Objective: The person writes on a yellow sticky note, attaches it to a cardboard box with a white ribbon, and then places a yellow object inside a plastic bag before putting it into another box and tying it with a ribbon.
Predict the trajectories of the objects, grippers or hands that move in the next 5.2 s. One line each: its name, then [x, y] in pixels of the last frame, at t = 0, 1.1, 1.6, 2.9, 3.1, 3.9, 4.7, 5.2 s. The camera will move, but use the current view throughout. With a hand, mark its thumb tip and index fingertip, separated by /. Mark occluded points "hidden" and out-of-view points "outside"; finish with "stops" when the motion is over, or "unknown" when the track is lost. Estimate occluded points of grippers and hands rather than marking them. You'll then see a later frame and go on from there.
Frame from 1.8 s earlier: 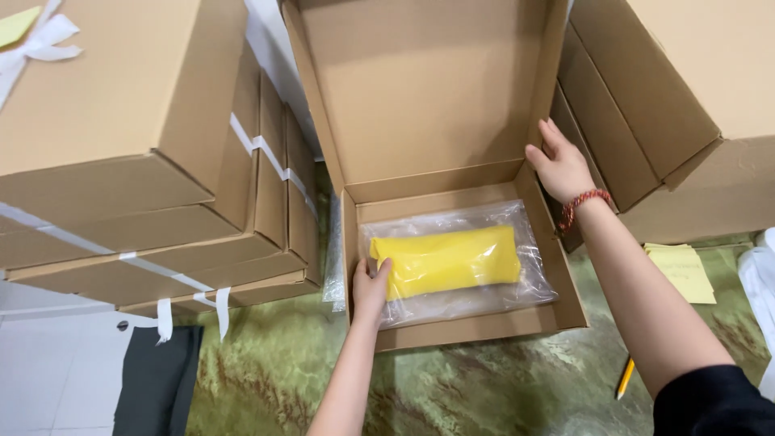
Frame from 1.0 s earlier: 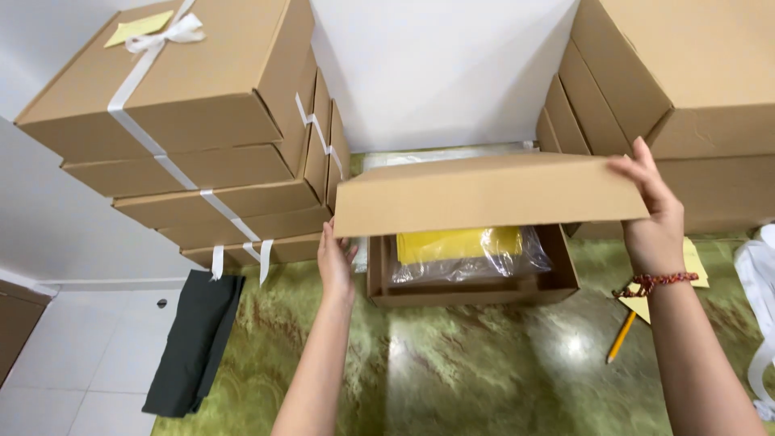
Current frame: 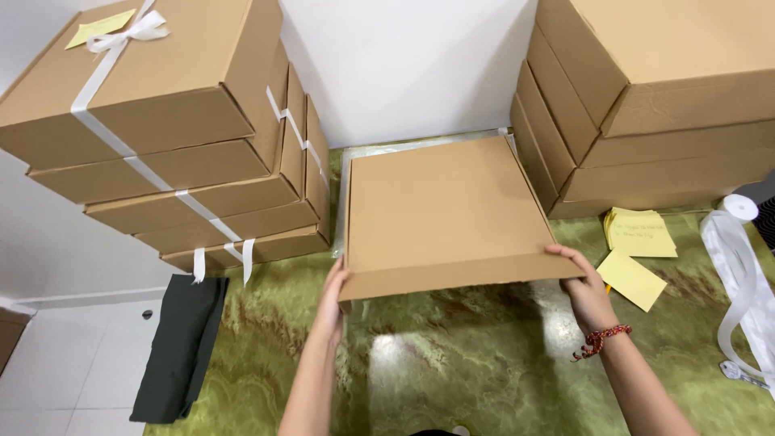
brown cardboard box: [446, 218] [443, 155] [440, 151] [426, 219] stops
long white ribbon: [739, 291] [739, 291] [739, 291] [739, 291] [739, 291] [639, 314] [410, 254] [470, 289]
left hand: [349, 267]/[342, 254] [295, 139]/[312, 126] [310, 138]/[320, 132] [406, 258]/[401, 237] [455, 261]/[458, 251] [517, 274]/[526, 281] [276, 208]/[274, 211] [325, 253]/[326, 257]
right hand: [563, 284]/[548, 241] [577, 111]/[570, 93] [569, 106]/[557, 101] [626, 277]/[635, 267] [694, 335]/[696, 333] [524, 291]/[515, 300] [502, 281]/[501, 282] [635, 313]/[641, 313]

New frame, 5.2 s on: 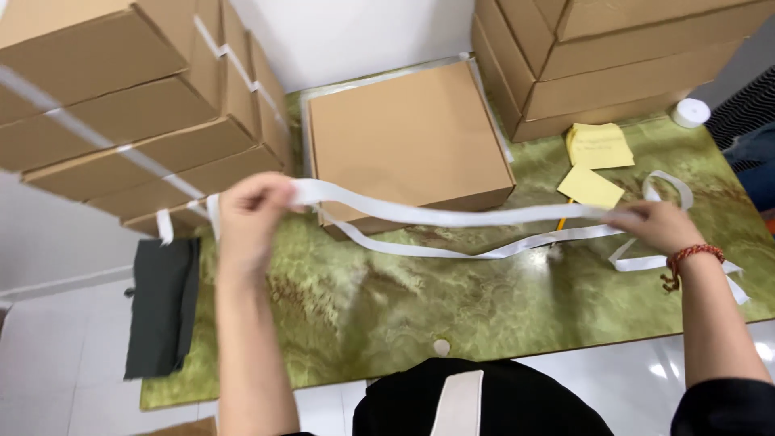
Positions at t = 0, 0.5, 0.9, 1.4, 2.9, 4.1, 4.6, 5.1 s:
long white ribbon: [448, 218] [411, 364] outside outside outside [407, 135] [403, 139] [398, 116]
left hand: [292, 185]/[294, 190] outside outside outside outside [315, 171]/[319, 175] [310, 181]/[313, 192] [307, 180]/[315, 185]
right hand: [604, 220]/[610, 220] [408, 346]/[387, 308] outside outside outside [506, 122]/[502, 128] [499, 134]/[495, 141] [501, 125]/[492, 127]

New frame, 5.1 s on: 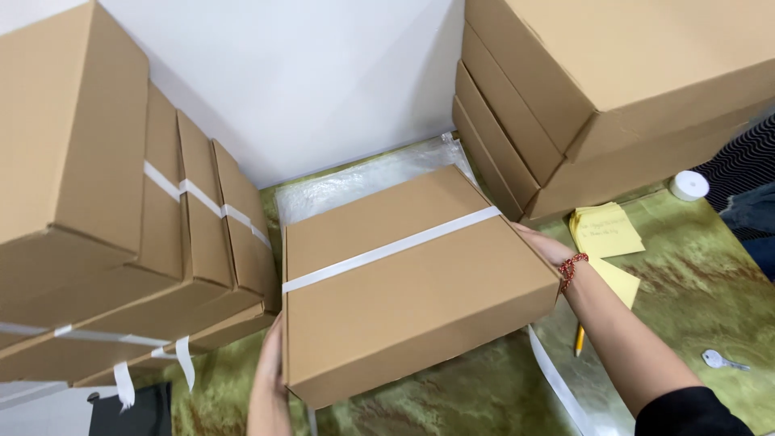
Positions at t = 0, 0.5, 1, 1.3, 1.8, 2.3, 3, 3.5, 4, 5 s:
brown cardboard box: [412, 285] [431, 319] [407, 275] [395, 263] [407, 265] stops
long white ribbon: [394, 248] [566, 376] [547, 332] [512, 301] [498, 271] [491, 274] [480, 292] [456, 299] [425, 314] [434, 308]
left hand: [292, 317]/[301, 316] [290, 373]/[294, 371] [285, 358]/[297, 354] [297, 342]/[301, 334] [313, 342]/[326, 343] [322, 350]/[315, 345] [328, 358]/[326, 349] [362, 359]/[357, 346] [425, 302]/[418, 302] [442, 294]/[435, 296]
right hand: [504, 232]/[493, 229] [538, 261]/[529, 264] [533, 241]/[528, 252] [524, 238]/[515, 249] [489, 247]/[485, 246] [484, 260]/[486, 255] [471, 286]/[468, 279] [453, 295]/[448, 278] [427, 296]/[432, 295] [441, 312]/[438, 299]

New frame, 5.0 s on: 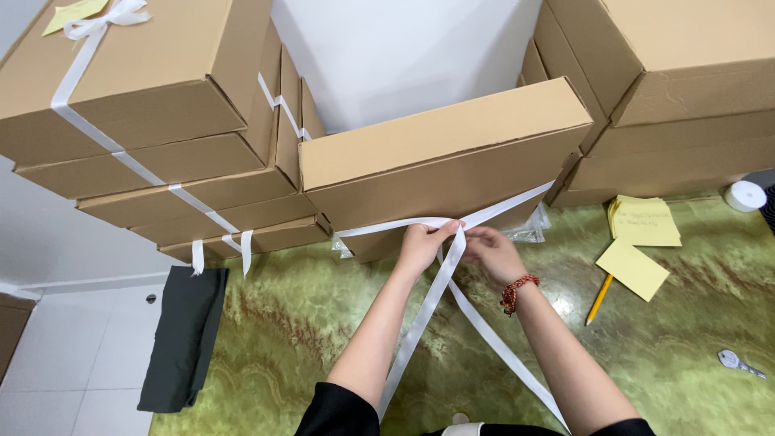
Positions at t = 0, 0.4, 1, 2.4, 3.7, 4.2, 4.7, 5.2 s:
long white ribbon: [458, 236] [458, 232] [457, 229] [457, 230] [464, 225] [461, 216] [453, 210] [445, 211]
left hand: [467, 219]/[461, 226] [464, 222]/[460, 228] [462, 233]/[455, 225] outside [469, 223]/[461, 216] [439, 160]/[428, 158] [433, 144]/[415, 141] [433, 137]/[429, 91]
right hand: [463, 241]/[463, 233] [455, 232]/[468, 225] [464, 232]/[464, 229] [464, 232]/[479, 247] [469, 227]/[471, 239] [466, 220]/[458, 223] [440, 228]/[432, 228] [423, 230]/[415, 234]

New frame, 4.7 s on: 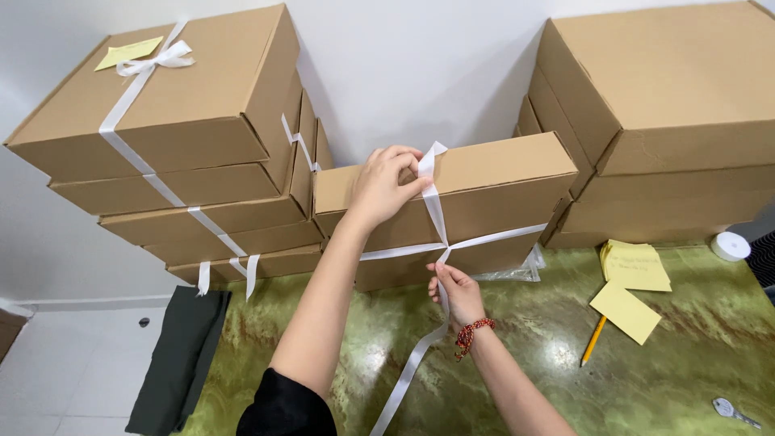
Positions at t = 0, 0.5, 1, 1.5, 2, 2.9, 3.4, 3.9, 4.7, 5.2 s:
brown cardboard box: [443, 208] [443, 208] [444, 206] [444, 208] [442, 211] [447, 202] [437, 211] [382, 237] [330, 304] outside
long white ribbon: [447, 247] [440, 247] [437, 249] [438, 251] [436, 251] [436, 249] [430, 248] [366, 265] [297, 379] outside
left hand: [429, 185]/[414, 182] [430, 179]/[428, 139] [431, 181]/[424, 139] [440, 183]/[438, 155] [435, 176]/[430, 142] [450, 223]/[439, 158] [427, 217]/[422, 148] [293, 246]/[304, 157] [180, 378]/[216, 245] outside/[268, 365]
right hand: [435, 263]/[427, 264] [419, 265]/[411, 268] [420, 270]/[413, 274] [417, 272]/[410, 274] [426, 272]/[420, 276] [426, 277]/[424, 281] [425, 292]/[426, 294] [454, 296]/[452, 283] [430, 315]/[414, 299] [408, 286]/[379, 275]

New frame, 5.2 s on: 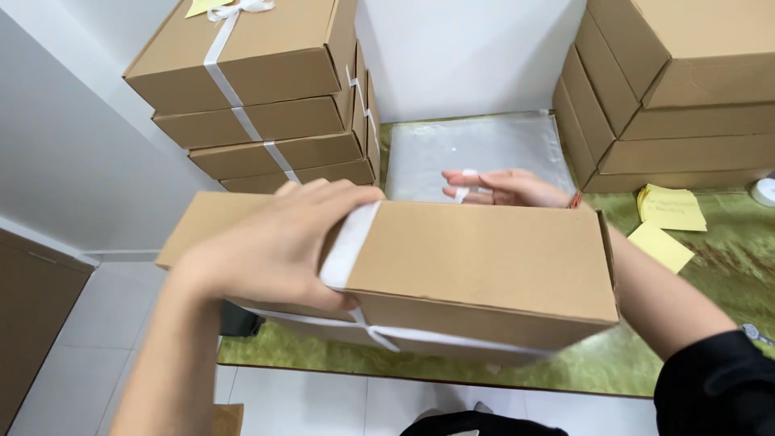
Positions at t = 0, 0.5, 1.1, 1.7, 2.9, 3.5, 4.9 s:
brown cardboard box: [400, 272] [436, 291] [465, 280] stops
long white ribbon: [361, 291] [432, 249] [467, 273] [481, 277] [456, 270] stops
left hand: [353, 311]/[383, 210] [407, 335]/[435, 276] [457, 349]/[472, 336] [476, 313]/[467, 286] [459, 246]/[461, 251] [449, 241]/[453, 247] [462, 244]/[463, 242]
right hand: [478, 179]/[447, 180] [478, 160]/[454, 164] [505, 253]/[488, 248] [502, 300]/[492, 297] [432, 323]/[444, 334] [455, 229]/[459, 231] [458, 243]/[463, 247]

